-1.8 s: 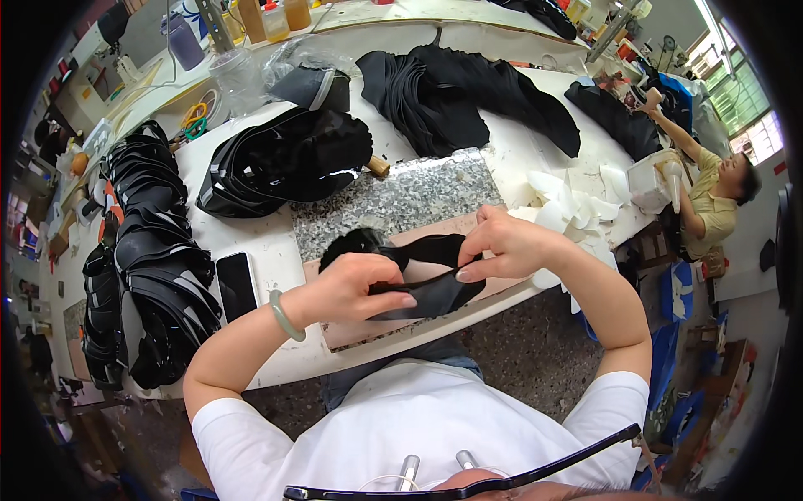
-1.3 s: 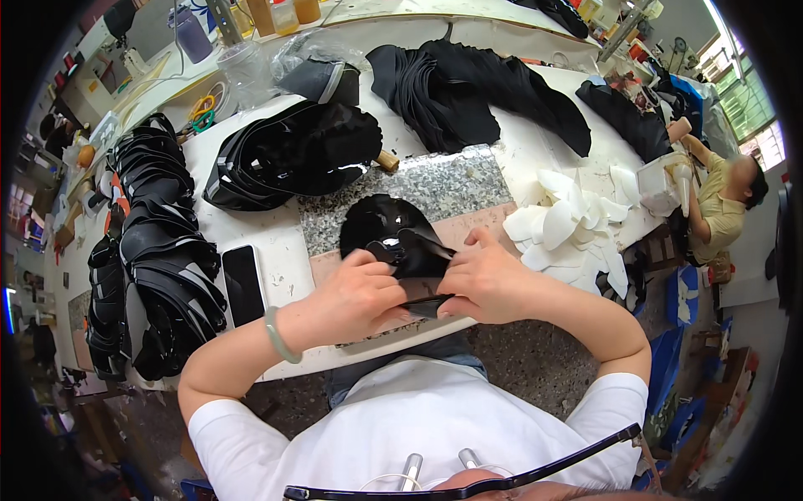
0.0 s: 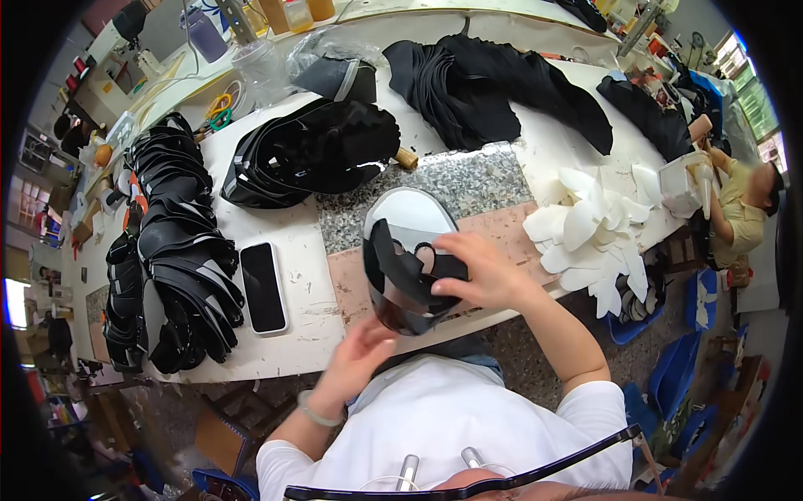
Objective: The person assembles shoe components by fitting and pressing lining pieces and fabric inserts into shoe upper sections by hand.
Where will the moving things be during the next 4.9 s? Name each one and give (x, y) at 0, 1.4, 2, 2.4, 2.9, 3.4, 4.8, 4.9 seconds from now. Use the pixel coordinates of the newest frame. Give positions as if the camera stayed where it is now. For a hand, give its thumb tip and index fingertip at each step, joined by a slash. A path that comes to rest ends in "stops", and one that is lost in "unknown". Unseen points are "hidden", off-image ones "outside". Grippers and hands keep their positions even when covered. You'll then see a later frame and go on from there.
glossy black shoe upper with black fabric lining: (412, 263) (407, 269) (407, 276) (401, 273) (397, 274) (399, 271) (398, 280) (406, 282)
left hand: (386, 342)/(389, 320) (386, 289)/(371, 238) (394, 317)/(412, 271) (378, 314)/(367, 270) (362, 300)/(349, 273) (354, 298)/(371, 272) (399, 259)/(400, 233) (400, 263)/(397, 243)
right hand: (442, 277)/(446, 240) (406, 244)/(406, 249) (415, 270)/(415, 288) (423, 263)/(419, 256) (404, 249)/(415, 241) (401, 244)/(417, 229) (429, 281)/(433, 268) (435, 275)/(439, 261)

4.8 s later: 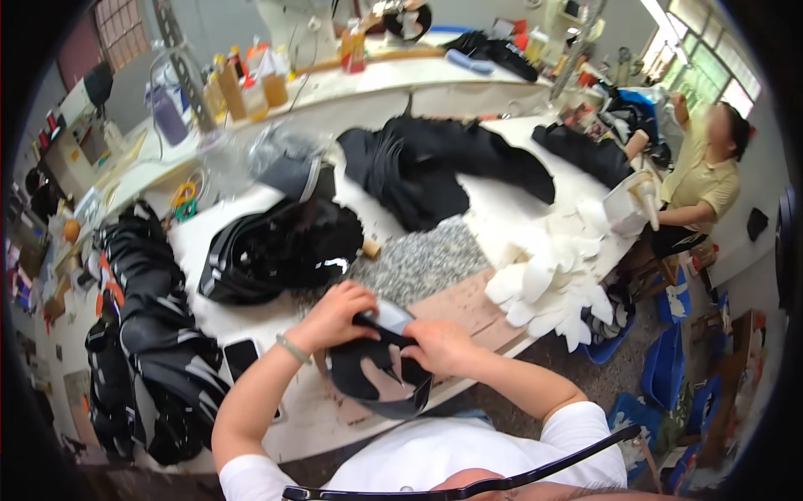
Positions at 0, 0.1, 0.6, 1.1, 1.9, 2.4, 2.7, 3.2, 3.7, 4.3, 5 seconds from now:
glossy black shoe upper with black fabric lining: (379, 357) (386, 358) (399, 344) (399, 350) (412, 355) (425, 348) (380, 313) (366, 331) (349, 341) (337, 361) (367, 337)
left hand: (376, 338)/(374, 314) (377, 341)/(372, 324) (370, 313)/(366, 303) (362, 296)/(361, 289) (414, 317)/(403, 302) (400, 307)/(396, 294) (395, 374)/(397, 369) (315, 342)/(285, 320) (314, 372)/(297, 350) (312, 370)/(305, 354) (332, 338)/(303, 303)
right hand: (408, 353)/(409, 341) (412, 347)/(413, 334) (399, 313)/(412, 307) (398, 308)/(414, 308) (429, 325)/(442, 324) (436, 302)/(442, 298) (393, 377)/(375, 363) (364, 389)/(358, 366) (355, 370)/(352, 363) (360, 386)/(351, 375) (361, 394)/(358, 385)

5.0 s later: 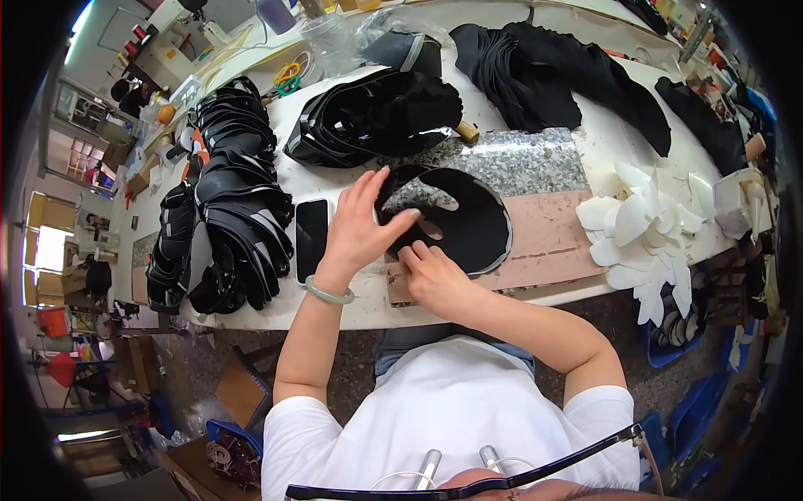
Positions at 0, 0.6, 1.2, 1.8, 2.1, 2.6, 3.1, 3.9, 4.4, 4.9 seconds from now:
glossy black shoe upper with black fabric lining: (442, 223) (439, 236) (403, 250) (456, 211) (503, 183) (501, 126) (509, 134) (491, 181) (467, 181) (476, 212)
left hand: (405, 213)/(383, 171) (381, 234)/(373, 217) (370, 248)/(363, 234) (442, 246)/(450, 216) (490, 226)/(501, 201) (500, 168)/(503, 156) (499, 170)/(500, 162) (480, 154)/(478, 160) (471, 144)/(457, 160) (469, 172)/(459, 181)
right hand: (418, 284)/(418, 274) (420, 273)/(403, 240) (404, 281)/(399, 260) (478, 245)/(476, 246) (539, 204)/(510, 189) (515, 161)/(502, 137) (541, 130)/(525, 115) (505, 163)/(504, 153) (493, 157)/(485, 153) (490, 183)/(490, 196)

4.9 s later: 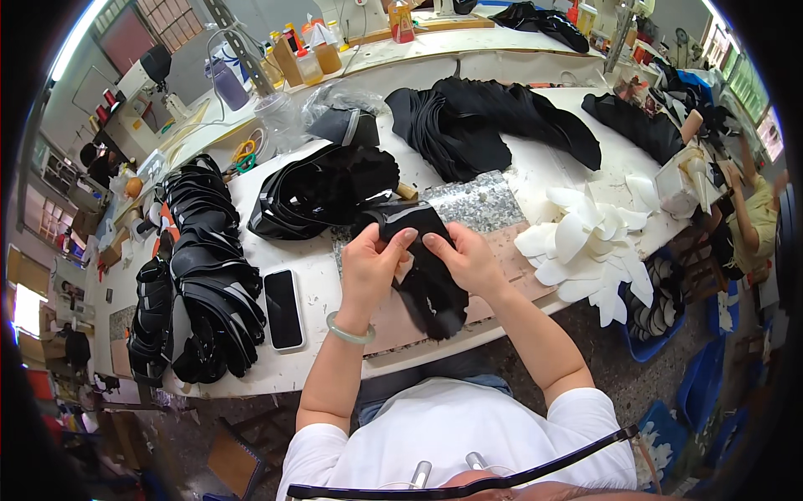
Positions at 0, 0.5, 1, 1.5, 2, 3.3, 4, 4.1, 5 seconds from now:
glossy black shoe upper with black fabric lining: (420, 263) (419, 306) (415, 298) (411, 307) (417, 304) (400, 270) (387, 271) (405, 288) (416, 296)
left hand: (408, 230)/(402, 238) (330, 321)/(389, 289) (404, 336)/(402, 308) (409, 336)/(406, 316) (403, 323)/(406, 308) (394, 308)/(384, 268) (439, 320)/(427, 303) (400, 316)/(396, 300) (373, 298)/(348, 271)
right hand: (428, 235)/(432, 247) (442, 262)/(437, 261) (449, 275)/(458, 259) (430, 322)/(432, 317) (426, 315)/(428, 316) (431, 312)/(431, 292) (476, 265)/(452, 270) (478, 269)/(458, 273) (489, 282)/(472, 281)

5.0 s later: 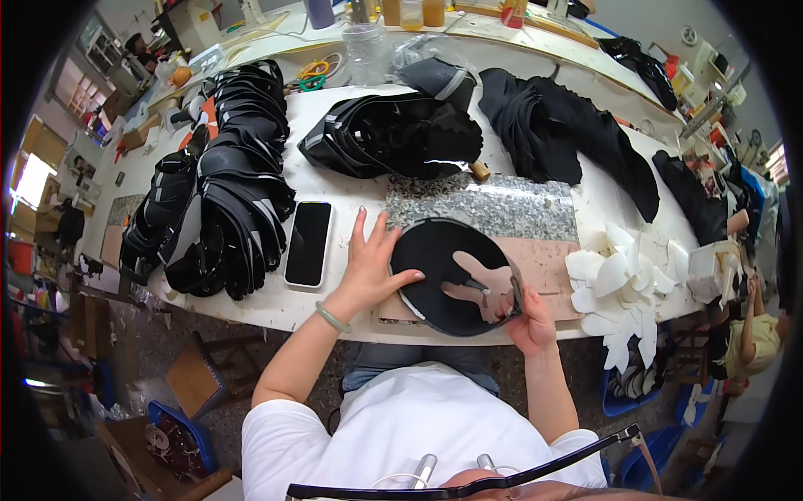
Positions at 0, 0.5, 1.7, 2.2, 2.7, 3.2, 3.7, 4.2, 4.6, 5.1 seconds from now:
glossy black shoe upper with black fabric lining: (454, 276) (456, 307) (443, 292) (445, 228) (471, 295) (461, 295) (458, 280) (456, 226) (445, 243) (565, 179)
left hand: (409, 263)/(393, 227) (418, 257)/(419, 248) (434, 241)/(439, 235) (474, 278)/(451, 205) (465, 248)/(476, 234) (459, 243)/(467, 241) (457, 264)/(466, 248) (474, 245)/(475, 227) (446, 255)/(447, 241) (388, 196)/(380, 165)
right hand: (528, 287)/(512, 280) (549, 281)/(554, 249) (467, 227)/(470, 231) (484, 236)/(488, 214) (512, 238)/(494, 237) (499, 239)/(489, 241) (483, 267)/(486, 238) (503, 251)/(504, 241) (499, 287)/(514, 274) (630, 151)/(627, 148)

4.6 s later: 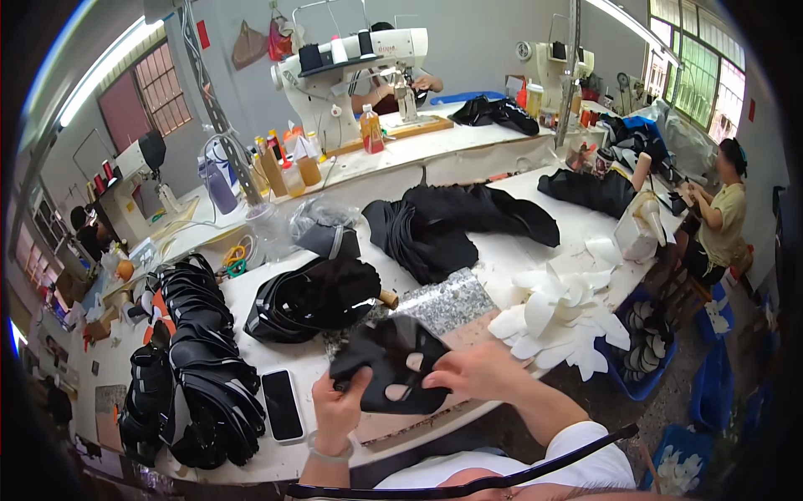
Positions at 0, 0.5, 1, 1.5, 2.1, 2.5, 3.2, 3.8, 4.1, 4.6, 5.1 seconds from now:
glossy black shoe upper with black fabric lining: (391, 363) (469, 261) (469, 132) stops
dark gray shoe upper with light seam tape: (329, 242) (329, 242) (329, 242) (331, 237) (383, 368) (380, 362) (408, 352) (413, 382) (416, 383) (418, 382) (445, 409)
left hand: (379, 374)/(376, 364) (321, 348)/(307, 328) (327, 413)/(293, 392) (310, 318)/(305, 290) (410, 392)/(391, 368) (410, 385)/(390, 362) (384, 390)/(356, 369) (399, 412)/(396, 409) (400, 412)/(401, 411) (407, 414)/(409, 415) (410, 410)/(412, 413)
right hand: (433, 378)/(444, 363) (491, 217)/(490, 214) (383, 210)/(385, 197) (345, 282)/(342, 250) (429, 387)/(419, 387) (422, 384)/(419, 382) (411, 388)/(413, 381) (426, 408)/(424, 410) (427, 416)/(429, 413) (430, 406)/(435, 407) (438, 407)/(431, 408)

